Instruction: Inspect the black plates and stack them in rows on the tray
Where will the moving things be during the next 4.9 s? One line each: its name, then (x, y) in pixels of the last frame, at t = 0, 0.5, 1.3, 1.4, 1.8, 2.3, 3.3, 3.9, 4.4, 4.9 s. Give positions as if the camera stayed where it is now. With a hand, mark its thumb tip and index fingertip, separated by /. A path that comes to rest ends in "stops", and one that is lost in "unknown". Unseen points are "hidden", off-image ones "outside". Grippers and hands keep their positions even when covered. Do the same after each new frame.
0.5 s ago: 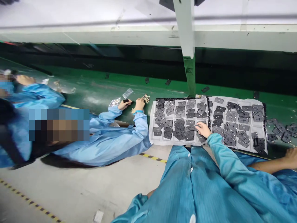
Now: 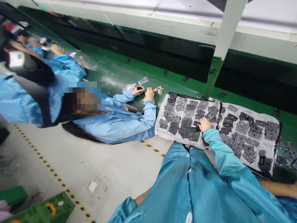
black plate: (198, 124) (210, 122) (201, 132) (197, 130) (200, 122) (201, 124) (199, 127) hidden hidden hidden
right hand: (200, 125)/(199, 123) (209, 125)/(210, 122) (207, 129)/(205, 128) (203, 126)/(201, 126) (202, 125)/(203, 122) (203, 128)/(204, 125) (202, 130)/(203, 129) (201, 124)/(200, 123) (196, 133)/(198, 127) (194, 134)/(194, 131)

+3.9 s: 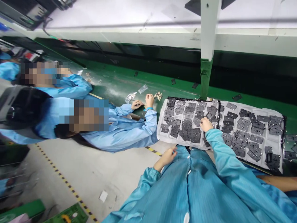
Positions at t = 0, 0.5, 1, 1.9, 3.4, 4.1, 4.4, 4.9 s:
black plate: hidden (196, 131) (192, 133) (188, 136) (191, 131) (198, 124) (197, 127) (197, 127)
left hand: (177, 153)/(178, 150) (182, 148)/(183, 146) (190, 130)/(191, 130) (182, 136)/(184, 138) (188, 128)/(190, 125) (182, 135)/(182, 133) (179, 151)/(180, 148) (181, 144)/(182, 142)
right hand: (201, 124)/(200, 123) (197, 133)/(198, 128) (194, 135)/(194, 132) unknown

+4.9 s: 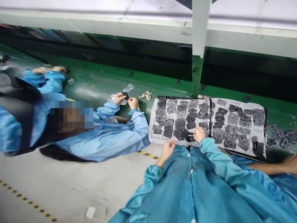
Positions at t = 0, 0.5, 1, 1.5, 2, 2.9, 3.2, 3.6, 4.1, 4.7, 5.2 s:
black plate: (190, 134) (193, 127) (188, 128) (190, 124) hidden hidden hidden hidden hidden hidden hidden
black plate: hidden hidden hidden hidden (189, 135) (187, 130) (189, 129) (189, 131) (184, 128) (187, 131) hidden
left hand: (177, 144)/(177, 142) (188, 124)/(189, 122) (184, 126)/(185, 125) (180, 145)/(180, 143) (177, 145)/(179, 142) (184, 131)/(183, 125) (187, 128)/(185, 122) (184, 127)/(186, 125) (174, 128)/(175, 126) (170, 144)/(170, 140) (178, 138)/(179, 131)
right hand: (196, 134)/(195, 132) (195, 126)/(198, 124) (192, 124)/(191, 124) (193, 120)/(193, 120) (194, 140)/(193, 138) (190, 131)/(192, 127) (191, 130)/(192, 126) (193, 130)/(192, 127) (193, 125)/(191, 125) (189, 133)/(190, 131) (196, 135)/(196, 137)

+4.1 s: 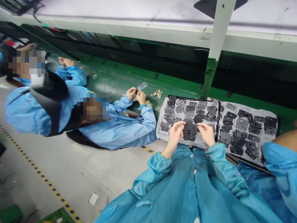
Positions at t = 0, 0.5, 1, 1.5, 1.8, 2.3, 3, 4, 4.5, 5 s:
black plate: hidden hidden (197, 136) (190, 133) (192, 132) (200, 132) (220, 140) (202, 130) (213, 135) (214, 139)
left hand: (182, 126)/(183, 124) (176, 142)/(175, 139) (183, 138)/(185, 131) (182, 136)/(183, 132) (182, 133)/(181, 134) (197, 130)/(196, 130) (192, 127)/(195, 128) (190, 127)/(190, 122) (189, 127)/(191, 123) (188, 125)/(189, 120)
right hand: (200, 126)/(198, 125) (194, 134)/(196, 132) (201, 137)/(201, 139) (192, 136)/(193, 132) (193, 133)/(196, 136) (202, 133)/(201, 135) (212, 141)/(220, 132) (197, 129)/(194, 134) (206, 137)/(198, 148) (208, 141)/(203, 137)

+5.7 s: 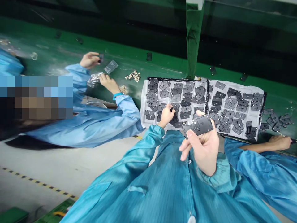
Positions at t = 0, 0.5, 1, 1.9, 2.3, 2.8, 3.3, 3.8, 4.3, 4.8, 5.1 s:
black plate: (198, 126) (194, 125) (193, 123) (187, 131) (175, 132) (175, 124) (186, 110) stops
black plate: (172, 110) (173, 112) (167, 132) (164, 148) (147, 148) (162, 137) (162, 124) (175, 124) (178, 131) (149, 120) (149, 117)
left hand: (173, 110)/(173, 107) (171, 109)/(172, 105) (170, 115)/(170, 124) (176, 123)/(179, 126) (163, 125)/(169, 127) (167, 121)/(170, 120) (167, 120)/(166, 118) (175, 119)/(174, 113) (172, 127)/(177, 127) (150, 120)/(152, 118) (148, 117)/(149, 115)
right hand: (190, 129)/(197, 114) (185, 128)/(193, 113) (185, 125)/(191, 118) (177, 131)/(181, 128) (179, 135)/(181, 132) (178, 127)/(180, 130) (187, 112)/(190, 110) (182, 124)/(183, 122) (184, 128)/(182, 130) (179, 130)/(180, 132) (188, 126)/(186, 126)

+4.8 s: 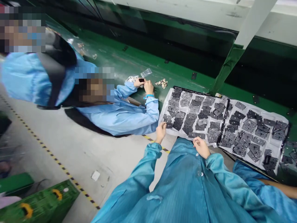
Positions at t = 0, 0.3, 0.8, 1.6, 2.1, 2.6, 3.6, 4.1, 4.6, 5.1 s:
black plate: hidden hidden (190, 122) (201, 117) (212, 131) (217, 136) (167, 120) (168, 121) stops
black plate: hidden hidden hidden hidden hidden hidden hidden (190, 121) (196, 122) (205, 127)
right hand: (194, 141)/(193, 143) (202, 139)/(200, 139) (197, 121)/(197, 117) (199, 122)/(199, 122) (217, 130)/(215, 129) (223, 134)/(218, 131) (191, 130)/(191, 132) (192, 123)/(193, 120) (199, 121)/(198, 120) (209, 126)/(210, 123)

